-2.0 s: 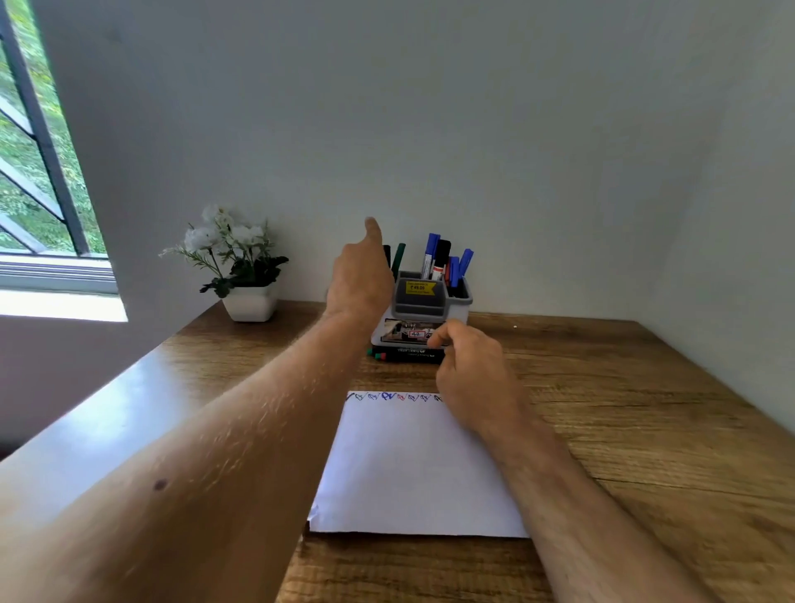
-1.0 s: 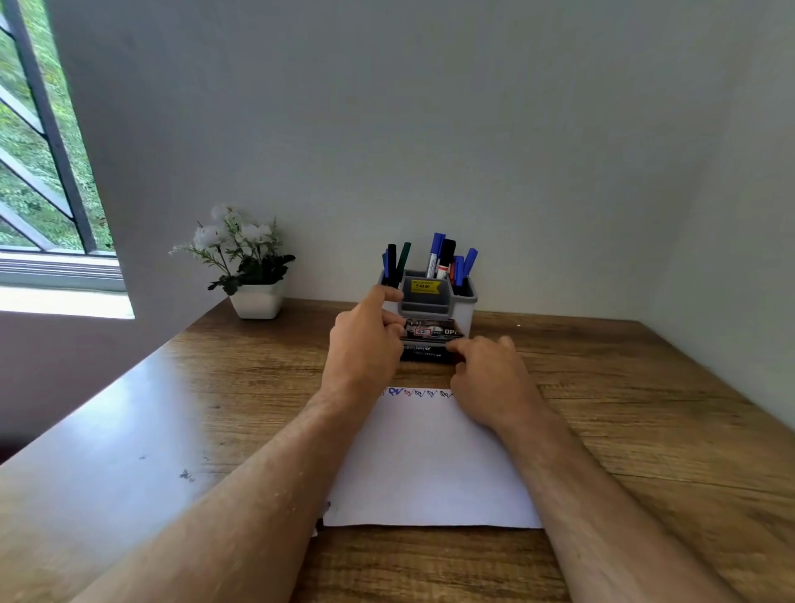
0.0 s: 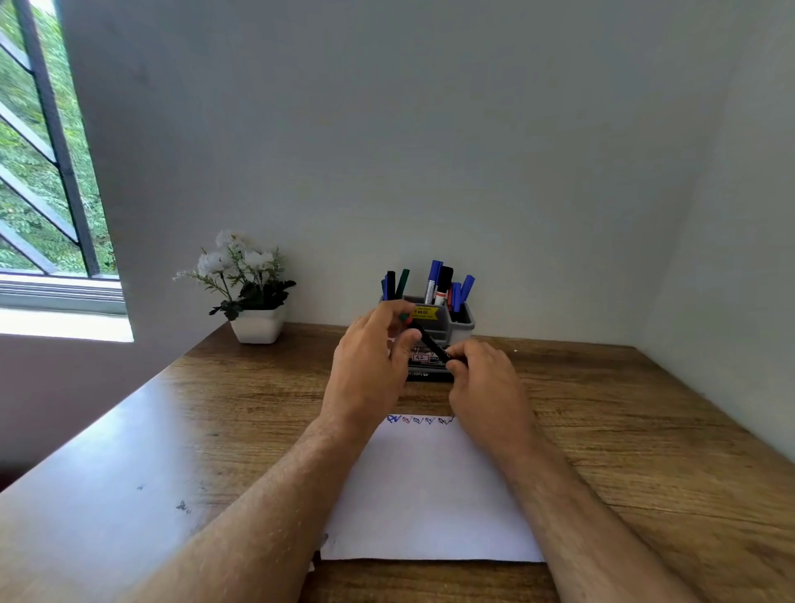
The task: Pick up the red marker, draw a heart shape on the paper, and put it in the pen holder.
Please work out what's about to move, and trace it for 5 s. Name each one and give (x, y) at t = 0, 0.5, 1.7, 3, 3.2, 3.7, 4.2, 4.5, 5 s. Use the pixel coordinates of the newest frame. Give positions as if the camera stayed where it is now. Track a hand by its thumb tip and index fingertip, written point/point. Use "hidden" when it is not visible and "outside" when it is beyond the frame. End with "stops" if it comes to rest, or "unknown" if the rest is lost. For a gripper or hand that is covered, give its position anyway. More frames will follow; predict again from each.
red marker: (434, 346) (476, 325) (443, 344) (499, 372) (522, 391) (507, 392) (506, 396) (504, 394) (518, 386)
red marker cap: hidden (505, 302) (422, 326) (412, 344) (425, 363) (426, 380) (426, 383) (426, 382) (424, 374)
left hand: (414, 327)/(411, 304) (445, 359)/(427, 365) (405, 310)/(422, 304) (393, 319)/(414, 334) (407, 334)/(424, 356) (415, 352)/(424, 371) (413, 353)/(423, 375) (413, 354)/(423, 376) (407, 355)/(426, 372)
right hand: (452, 357)/(443, 354) (467, 319)/(456, 322) (426, 338)/(425, 351) (465, 345)/(465, 363) (476, 364)/(465, 372) (467, 395)/(470, 410) (467, 398)/(473, 412) (467, 398)/(473, 413) (477, 382)/(485, 400)

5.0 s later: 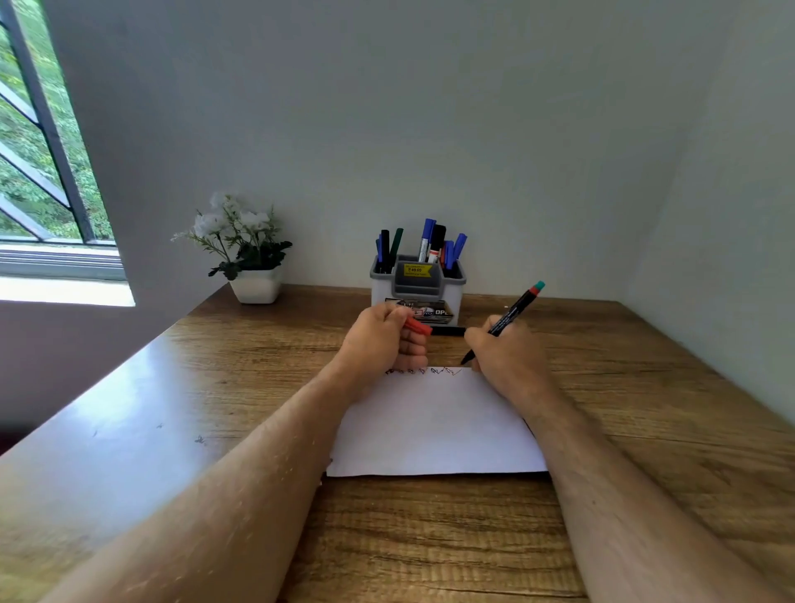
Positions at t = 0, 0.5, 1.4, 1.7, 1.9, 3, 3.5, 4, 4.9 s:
red marker: (502, 323) (500, 308) (475, 308) (461, 304) (437, 307) (435, 307) (414, 299) (429, 208) (449, 253)
red marker cap: (417, 326) (387, 294) (391, 297) (388, 292) (396, 292) (407, 292) (387, 275) (408, 180) (449, 247)
left hand: (402, 308)/(420, 324) (366, 288)/(388, 285) (376, 287)/(384, 290) (371, 281)/(376, 285) (375, 283)/(381, 283) (392, 283)/(389, 279) (385, 267)/(370, 253) (408, 178)/(400, 160) (438, 235)/(446, 216)
right hand: (468, 331)/(475, 347) (456, 313)/(460, 314) (456, 295)/(463, 311) (447, 305)/(445, 292) (450, 311)/(443, 295) (457, 309)/(440, 329) (441, 311)/(426, 322) (449, 338)/(430, 350) (447, 342)/(429, 353)

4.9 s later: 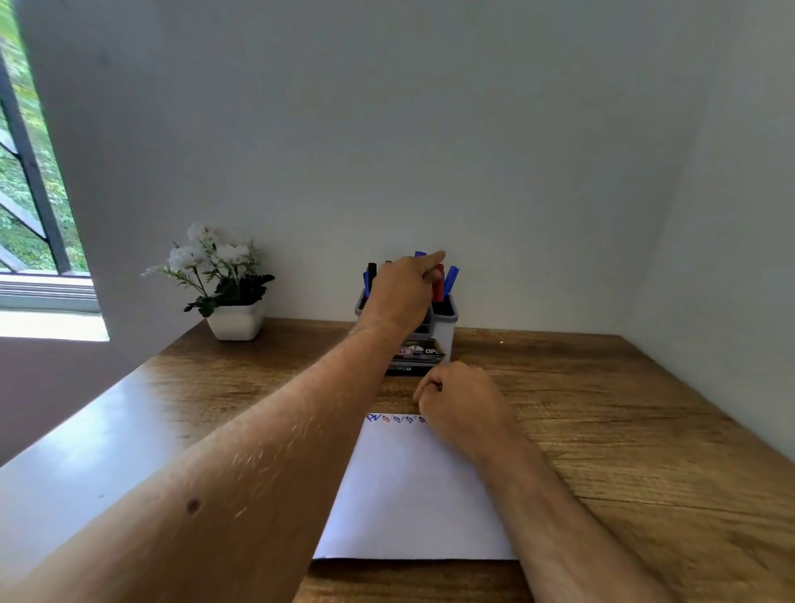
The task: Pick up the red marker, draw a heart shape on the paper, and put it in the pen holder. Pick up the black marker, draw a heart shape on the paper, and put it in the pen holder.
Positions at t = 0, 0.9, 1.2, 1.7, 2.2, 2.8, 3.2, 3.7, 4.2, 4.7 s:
black marker: (407, 370) (407, 370) (396, 376) (395, 317) (447, 312) (415, 329) (436, 331) (485, 375) (501, 400) (498, 396)
black marker cap: hidden hidden hidden (413, 279) (453, 274) (409, 309) (390, 296) (425, 370) (415, 389) (422, 396)
left hand: (427, 270)/(435, 249) (372, 356)/(386, 350) (382, 375)/(387, 363) (398, 341)/(402, 349) (444, 369)/(440, 360) (403, 304)/(415, 293) (369, 288)/(380, 280) (411, 342)/(420, 340) (407, 356)/(412, 354) (419, 360)/(426, 358)
right hand: (437, 387)/(418, 399) (421, 400)/(412, 404) (420, 397)/(410, 397) (432, 347)/(427, 344) (445, 313)/(433, 315) (432, 331)/(426, 335) (444, 335)/(439, 346) (474, 363)/(469, 357) (474, 387)/(472, 396) (468, 386)/(469, 397)

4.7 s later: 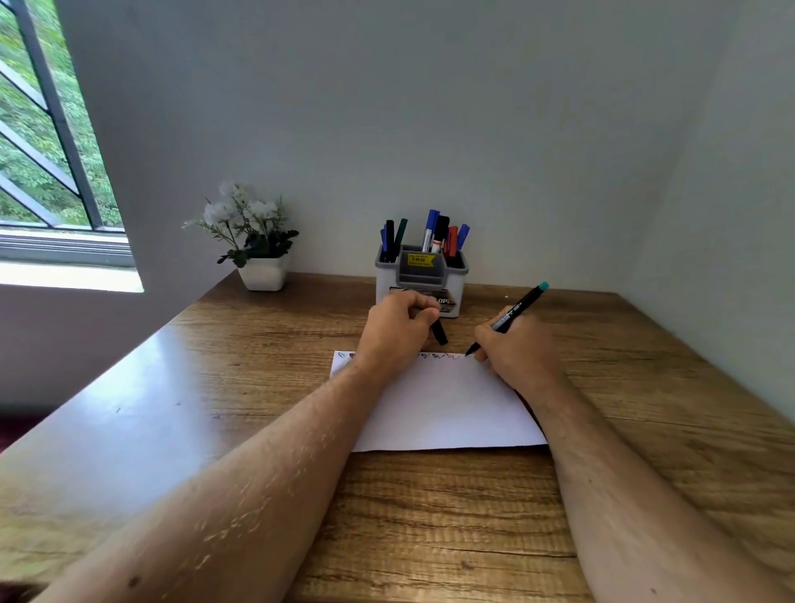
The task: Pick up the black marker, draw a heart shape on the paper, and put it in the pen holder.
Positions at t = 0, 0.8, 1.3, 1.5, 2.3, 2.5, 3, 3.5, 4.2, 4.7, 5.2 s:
black marker: (508, 318) (508, 320) (518, 315) (516, 309) (493, 306) (488, 305) (450, 300) (448, 299) (428, 295) (436, 208) (459, 231)
black marker cap: (439, 332) (447, 341) (444, 334) (440, 325) (420, 303) (424, 300) (417, 285) (422, 283) (406, 269) (430, 183) (459, 223)
left hand: (434, 306)/(441, 303) (441, 316)/(449, 315) (436, 314)/(446, 313) (427, 308)/(439, 303) (403, 295)/(411, 289) (409, 295)/(415, 290) (396, 273)/(396, 276) (408, 273)/(407, 272) (422, 283)/(400, 255) (438, 199)/(426, 163) (459, 239)/(462, 209)
right hand: (477, 327)/(478, 336) (478, 327)/(481, 337) (488, 323)/(491, 333) (483, 314)/(485, 320) (486, 293)/(484, 301) (480, 292)/(479, 301) (455, 303)/(449, 290) (447, 302)/(447, 297) (442, 304)/(440, 314) (458, 288)/(464, 326) (459, 285)/(468, 324)

